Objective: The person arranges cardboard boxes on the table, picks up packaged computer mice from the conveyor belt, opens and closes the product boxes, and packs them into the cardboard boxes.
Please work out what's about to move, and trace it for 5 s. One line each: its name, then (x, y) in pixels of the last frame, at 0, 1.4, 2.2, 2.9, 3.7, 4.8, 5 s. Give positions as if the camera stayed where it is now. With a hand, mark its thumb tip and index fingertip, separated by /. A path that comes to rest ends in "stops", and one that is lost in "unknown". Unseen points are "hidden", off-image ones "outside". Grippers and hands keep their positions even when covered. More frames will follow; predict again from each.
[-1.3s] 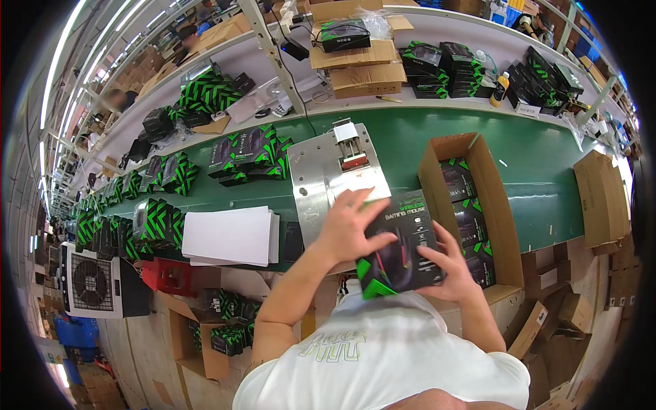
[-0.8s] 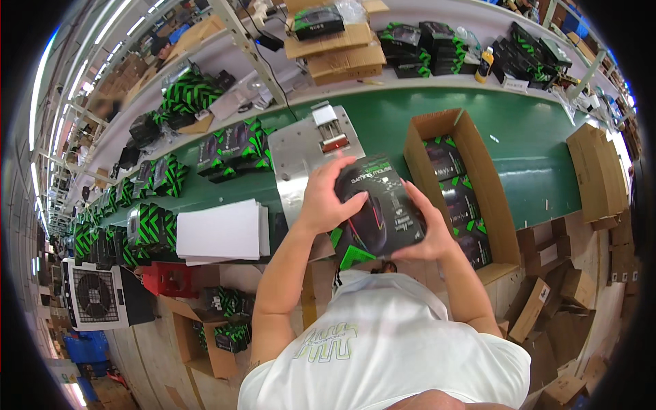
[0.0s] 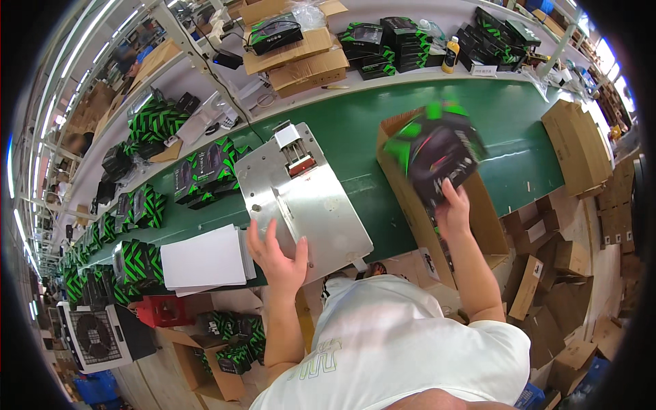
black and green mouse box: (436, 152) (413, 148) stops
black and green mouse box: (216, 162) (203, 184) (324, 193) (388, 251) (338, 229) (375, 223) (445, 190)
left hand: (303, 240)/(272, 221) (218, 219)/(187, 203) (346, 263)/(326, 210) (373, 259)/(354, 207) (288, 214)/(284, 185) (341, 274)/(317, 231) (320, 240)/(295, 201)
right hand: (446, 180)/(443, 169) (347, 226)/(346, 213) (357, 235)/(379, 215) (440, 247)/(451, 204) (425, 238)/(400, 201) (434, 240)/(414, 210) (500, 201)/(498, 183)

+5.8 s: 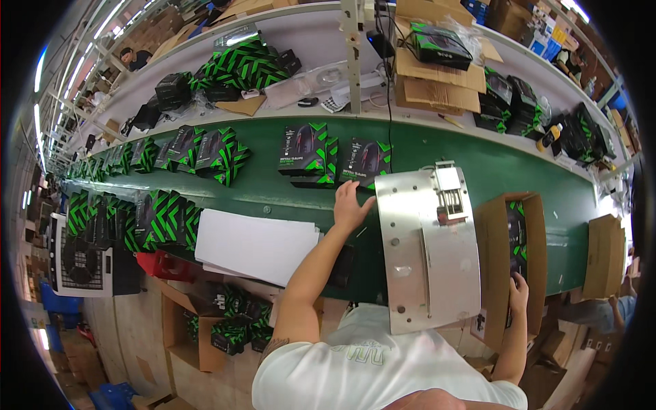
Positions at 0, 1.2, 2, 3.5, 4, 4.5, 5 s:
black and green mouse box: (367, 160) (418, 228) (470, 276) (501, 294) (547, 299) (514, 312) (508, 312)
left hand: (370, 200)/(355, 182) (377, 250)/(350, 214) (442, 307)/(465, 279) (486, 308)/(495, 307) (354, 225)/(344, 212) (291, 254)/(284, 242) (267, 250)/(264, 247)
right hand: (512, 280)/(515, 272) (456, 322)/(501, 264) (522, 275)/(503, 249) (537, 316)/(515, 261) (541, 316)/(556, 320) (511, 321)/(520, 313) (499, 317)/(507, 306)

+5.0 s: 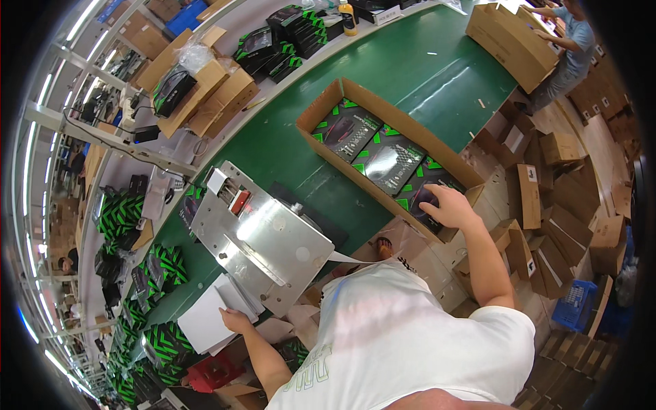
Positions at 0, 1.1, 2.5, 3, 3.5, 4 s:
open cardboard carton: (387, 161) (393, 160) (468, 106) (510, 47) (516, 46) (516, 46)
white paper sheet: (212, 318) (400, 170) (496, 103) (525, 49) (536, 46) (536, 46)
left hand: (225, 309)/(223, 308) (383, 166)/(363, 138) (439, 117)/(428, 122) (497, 46)/(480, 45) (492, 56)/(482, 55) (503, 139)/(496, 138)
right hand: (423, 208)/(428, 188) (465, 192)/(484, 163) (496, 157)/(485, 150) (522, 79)/(520, 72) (529, 216)/(526, 221) (550, 200)/(546, 204)

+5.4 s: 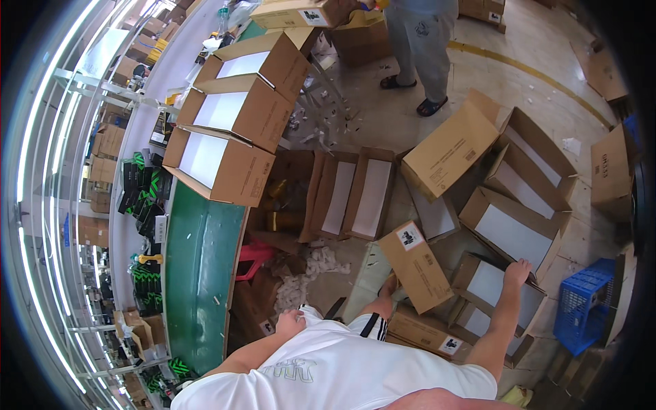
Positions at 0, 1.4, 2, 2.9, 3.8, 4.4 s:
black and green mouse box: hidden (181, 353) (181, 353) (181, 353) (170, 337) outside
open cardboard carton: (510, 232) (145, 302) (184, 364) (180, 378) stops
left hand: (303, 320)/(302, 314) (316, 392)/(320, 390) (300, 393)/(305, 392) outside outside outside
right hand: (516, 266)/(518, 267) (166, 307)/(162, 299) (205, 370)/(201, 365) (174, 340)/(178, 336) (167, 331)/(169, 324) (181, 390)/(171, 380)

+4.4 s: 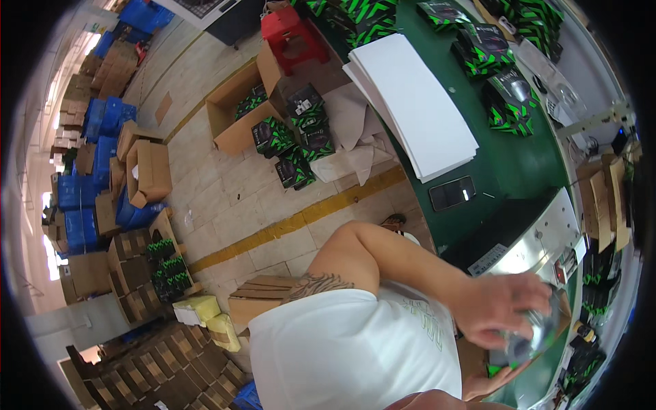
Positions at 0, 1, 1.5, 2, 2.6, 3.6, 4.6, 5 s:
black and green mouse box: (528, 328) (542, 305) (505, 346) (529, 295) (502, 319) (519, 293) hidden hidden
black and green mouse box: hidden hidden (574, 263) (574, 263) (574, 263) (574, 263) (584, 283) (587, 291)
left hand: (499, 341)/(527, 324) (505, 334)/(530, 319) (495, 352)/(527, 333) (551, 300)/(570, 285) (547, 243)/(552, 270) (504, 276)/(519, 261) (513, 281)/(524, 270) (508, 293)/(522, 286)
right hand: (507, 366)/(525, 368) (525, 354)/(540, 333) (483, 370)/(513, 369) (499, 336)/(543, 324) (461, 358)/(520, 347) (514, 301)/(500, 300) (530, 246)/(534, 258) (565, 316)/(565, 325)

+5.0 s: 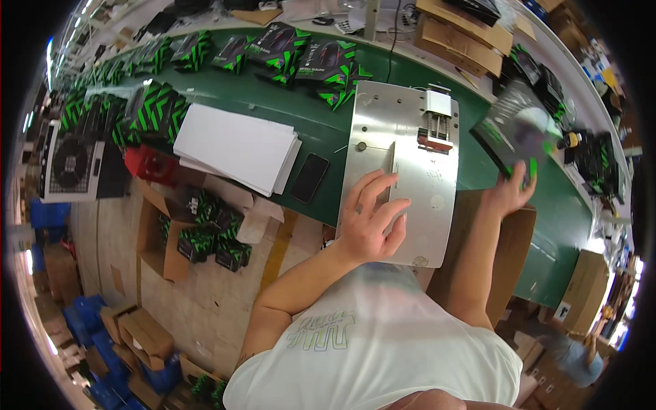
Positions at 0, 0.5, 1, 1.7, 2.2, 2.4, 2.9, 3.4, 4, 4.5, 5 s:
black and green mouse box: (516, 128) (434, 242) (448, 239) (433, 204) (430, 234) (424, 233) (497, 241) (497, 277) (466, 265) hidden hidden
left hand: (401, 219)/(405, 203) (393, 298)/(425, 256) (404, 274)/(432, 254) (428, 174)/(427, 148) (358, 130)/(390, 119) (377, 156)/(402, 138) (375, 203)/(379, 178) (364, 214)/(368, 187) (360, 215)/(361, 187) (373, 222)/(370, 197) (370, 223)/(367, 200)
right hand: (519, 168)/(531, 173) (439, 297)/(472, 257) (514, 260)/(499, 218) (425, 258)/(454, 210) (427, 292)/(482, 227) (456, 289)/(469, 227) (497, 266)/(501, 252) (482, 298)/(490, 294) (454, 281)/(451, 293) (420, 110)/(416, 113) (382, 83)/(415, 79)

